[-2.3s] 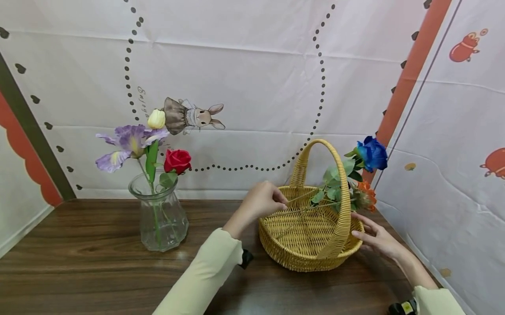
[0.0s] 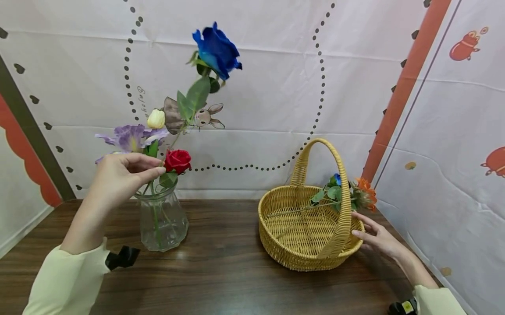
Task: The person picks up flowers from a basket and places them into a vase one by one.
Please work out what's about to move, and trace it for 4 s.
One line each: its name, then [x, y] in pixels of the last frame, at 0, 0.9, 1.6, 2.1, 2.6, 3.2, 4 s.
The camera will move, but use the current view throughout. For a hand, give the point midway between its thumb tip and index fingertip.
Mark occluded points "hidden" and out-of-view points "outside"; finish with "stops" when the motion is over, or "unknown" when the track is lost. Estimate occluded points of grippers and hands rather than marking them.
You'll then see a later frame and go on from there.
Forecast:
blue rose: [207, 72] [164, 76] [187, 110] [191, 114] [186, 111] [161, 105] [159, 111]
left hand: [158, 168] [154, 170] [157, 170] [165, 166] [159, 168] [149, 172] [148, 177]

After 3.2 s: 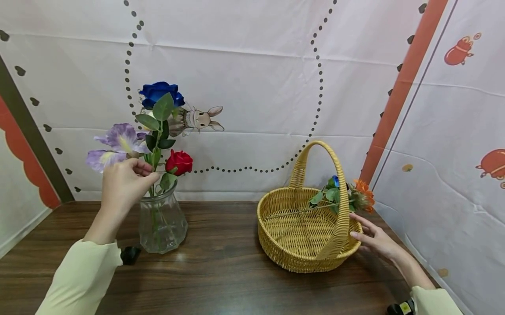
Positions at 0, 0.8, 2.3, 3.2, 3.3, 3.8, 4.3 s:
blue rose: [161, 108] [159, 113] [184, 150] stops
left hand: [149, 174] [148, 179] [191, 188] [258, 194] [263, 194] [282, 202] [289, 212]

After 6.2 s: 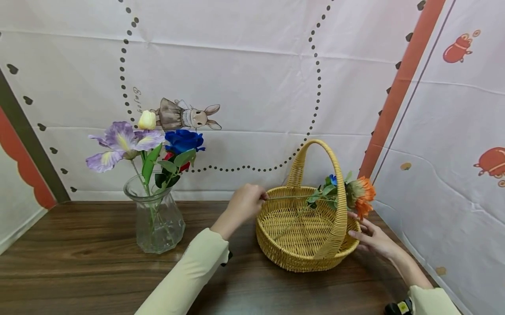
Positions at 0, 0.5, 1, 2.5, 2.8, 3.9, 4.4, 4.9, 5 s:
orange flower: [353, 193] [328, 195] [304, 172] [216, 93] [179, 66] [178, 111] [155, 138] stops
left hand: [262, 201] [237, 206] [218, 212] [154, 188] [140, 176] [144, 172] [145, 171] [152, 173] [157, 175]

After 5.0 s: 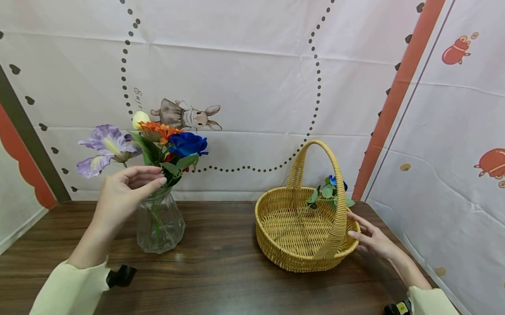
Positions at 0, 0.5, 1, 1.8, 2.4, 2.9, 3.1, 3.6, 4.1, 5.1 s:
blue rose: [330, 188] [330, 188] [330, 188] [330, 188] [330, 188] [330, 188] [330, 188] [335, 174] [336, 159] [305, 182]
left hand: [158, 176] [186, 181] [223, 186] [272, 194] [291, 217] [285, 224] [282, 223] [288, 220] [288, 210] [233, 225]

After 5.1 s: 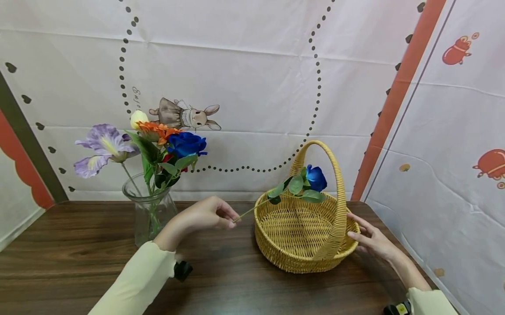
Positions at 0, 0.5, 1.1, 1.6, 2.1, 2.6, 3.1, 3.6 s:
blue rose: [305, 183] [280, 175] [251, 148] [208, 104] [131, 58] [125, 79] [139, 106] [120, 148]
left hand: [233, 225] [205, 224] [176, 212] [152, 191] [131, 166] [140, 172] [140, 171] [128, 161]

